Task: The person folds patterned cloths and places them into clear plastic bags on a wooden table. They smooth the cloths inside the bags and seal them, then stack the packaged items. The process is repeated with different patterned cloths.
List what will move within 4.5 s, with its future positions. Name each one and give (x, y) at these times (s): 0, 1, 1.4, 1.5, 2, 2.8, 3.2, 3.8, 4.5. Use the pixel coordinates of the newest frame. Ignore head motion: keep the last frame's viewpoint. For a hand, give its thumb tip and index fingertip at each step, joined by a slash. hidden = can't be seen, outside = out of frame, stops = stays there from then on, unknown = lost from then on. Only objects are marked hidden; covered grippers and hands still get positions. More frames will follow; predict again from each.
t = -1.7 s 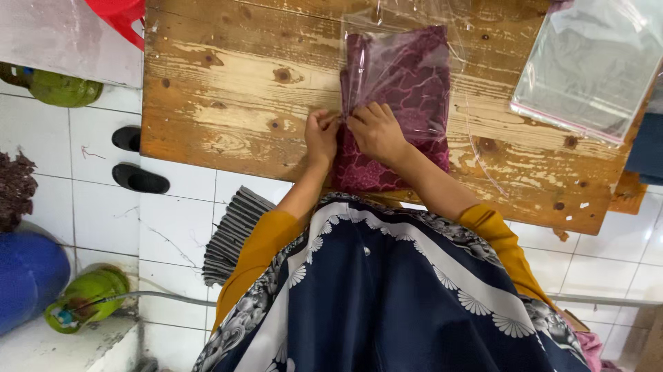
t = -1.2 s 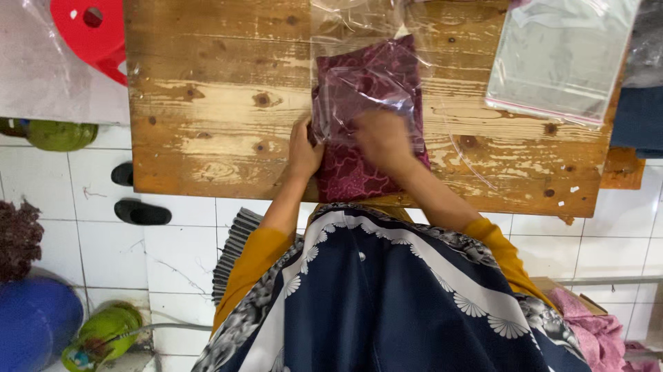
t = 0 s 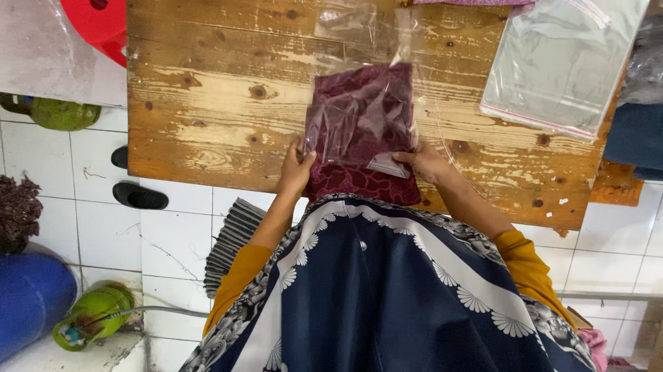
maroon patterned folded cloth: (363, 136) (359, 135) (353, 132) (353, 131) (349, 133) (355, 138) (391, 147) (421, 251) (407, 240)
clear plastic bag: (363, 91) (354, 92) (352, 101) (352, 99) (346, 112) (356, 97) (388, 116) (418, 225) (415, 230)
left hand: (313, 152)/(304, 143) (306, 175)/(301, 167) (302, 176)/(286, 158) (304, 176)/(289, 164) (304, 166)/(296, 163) (314, 159)/(309, 159) (297, 139)/(319, 141) (310, 239)/(329, 256) (296, 242)/(308, 266)
right hand: (394, 156)/(396, 147) (397, 140)/(394, 141) (309, 182)/(302, 165) (304, 177)/(301, 166) (317, 190)/(305, 184) (389, 146)/(390, 138) (441, 118)/(431, 117) (489, 212)/(471, 214) (491, 207)/(474, 205)

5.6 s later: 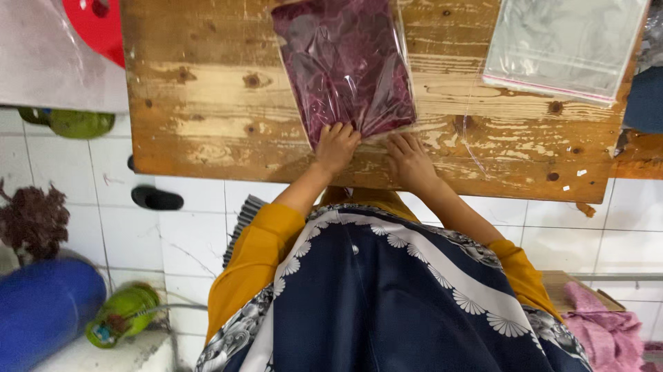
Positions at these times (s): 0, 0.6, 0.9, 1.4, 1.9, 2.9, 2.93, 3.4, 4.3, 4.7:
maroon patterned folded cloth: (345, 65) (366, 75) (366, 86) (356, 97) (366, 93) (351, 92) (352, 92) (360, 98) (371, 111) (372, 106)
clear plastic bag: (345, 63) (366, 73) (365, 84) (356, 94) (366, 89) (352, 86) (353, 86) (361, 92) (374, 105) (375, 101)
left hand: (359, 142)/(356, 134) (318, 114)/(311, 98) (321, 89)/(318, 71) (375, 176)/(378, 161) (400, 170)/(403, 155) (383, 142)/(387, 120) (383, 163)/(393, 135) (402, 136)/(403, 122) (375, 29)/(371, 29) (371, 16)/(365, 17)
right hand: (387, 157)/(387, 144) (372, 119)/(391, 89) (367, 150)/(377, 119) (399, 192)/(397, 180) (355, 127)/(355, 102) (353, 88)/(360, 66) (353, 85)/(360, 65) (359, 78)/(366, 58) (359, 65)/(367, 34) (348, 101)/(359, 70)

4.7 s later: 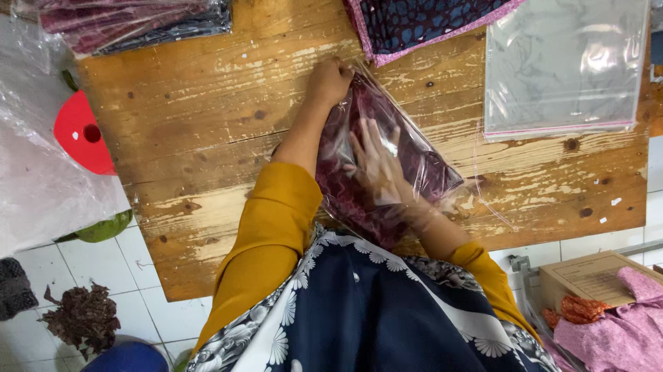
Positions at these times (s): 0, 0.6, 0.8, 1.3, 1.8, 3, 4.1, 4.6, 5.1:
maroon patterned folded cloth: (373, 160) (362, 157) (357, 158) (342, 167) (337, 164) (347, 157) (355, 165) stops
clear plastic bag: (375, 155) (361, 152) (355, 153) (341, 164) (337, 162) (346, 155) (354, 163) stops
left hand: (352, 69)/(346, 68) (287, 176)/(289, 169) (290, 167)/(286, 162) (261, 158)/(249, 151) (287, 164)/(278, 146) (292, 168)/(285, 151) (339, 78)/(344, 75) (340, 77)/(341, 74) (335, 74)/(333, 68)
right hand: (346, 162)/(351, 129) (333, 211)/(321, 177) (324, 218)/(313, 187) (319, 208)/(310, 179) (301, 165)/(301, 133) (332, 132)/(345, 103) (332, 127)/(346, 95) (338, 119)/(349, 94) (337, 127)/(344, 96)

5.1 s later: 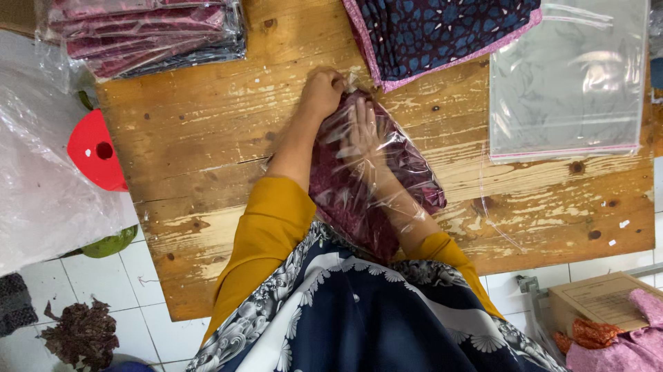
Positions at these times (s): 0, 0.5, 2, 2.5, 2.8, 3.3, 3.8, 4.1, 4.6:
maroon patterned folded cloth: (363, 175) (367, 171) (377, 170) (365, 152) (368, 163) (359, 168) (317, 210) (307, 199) (306, 199)
clear plastic bag: (363, 173) (367, 170) (378, 170) (365, 152) (368, 163) (358, 166) (313, 207) (306, 196) (305, 197)
left hand: (342, 82)/(340, 76) (353, 91)/(348, 88) (347, 81)/(337, 71) (353, 151)/(344, 125) (321, 178)/(320, 171) (346, 249)/(355, 242) (304, 259)/(265, 237) (331, 251)/(306, 228) (343, 258)/(333, 249)
right hand: (343, 134)/(350, 103) (338, 138)/(346, 103) (365, 170)/(375, 140) (387, 195)/(390, 164) (398, 233)/(401, 201) (343, 220)/(323, 195) (383, 184)/(364, 161) (358, 215)/(347, 193) (366, 263)/(354, 249)

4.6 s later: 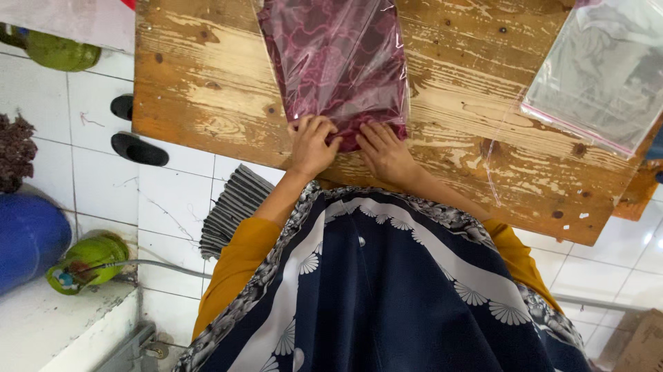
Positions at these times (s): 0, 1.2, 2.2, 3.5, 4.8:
maroon patterned folded cloth: (336, 62) (334, 53) (367, 61) (358, 66) (354, 83)
clear plastic bag: (336, 60) (334, 52) (367, 61) (358, 66) (354, 83)
left hand: (342, 143)/(336, 130) (325, 135)/(327, 116) (331, 73)/(323, 34) (326, 60)/(326, 34) (335, 118)/(331, 90)
right hand: (363, 154)/(359, 134) (310, 55)/(312, 29) (361, 58)/(382, 30) (335, 67)/(348, 39) (351, 167)/(362, 136)

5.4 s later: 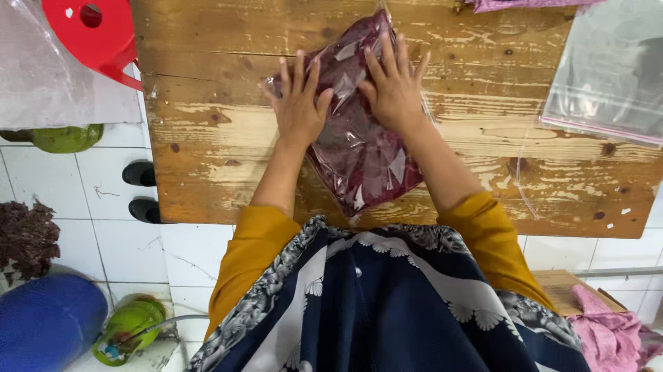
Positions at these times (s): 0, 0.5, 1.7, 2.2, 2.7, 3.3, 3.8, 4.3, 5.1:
maroon patterned folded cloth: (357, 116) (353, 118) (352, 123) (352, 119) (355, 122) (358, 126) (354, 130) (352, 127) (355, 117)
clear plastic bag: (357, 116) (353, 118) (352, 123) (352, 119) (355, 122) (358, 126) (354, 130) (352, 127) (355, 117)
left hand: (335, 91)/(320, 61) (336, 110)/(319, 79) (370, 204)/(362, 175) (349, 200)/(344, 190) (351, 200)/(350, 193) (339, 216)/(330, 204) (322, 206)/(319, 200) (328, 208)/(320, 200) (339, 214)/(334, 212)
right hand: (360, 80)/(368, 46) (378, 84)/(385, 50) (395, 156)/(395, 125) (383, 216)/(378, 203) (363, 203)/(360, 177) (339, 205)/(330, 182) (327, 200)/(316, 173) (337, 184)/(329, 160) (315, 126)/(307, 105)

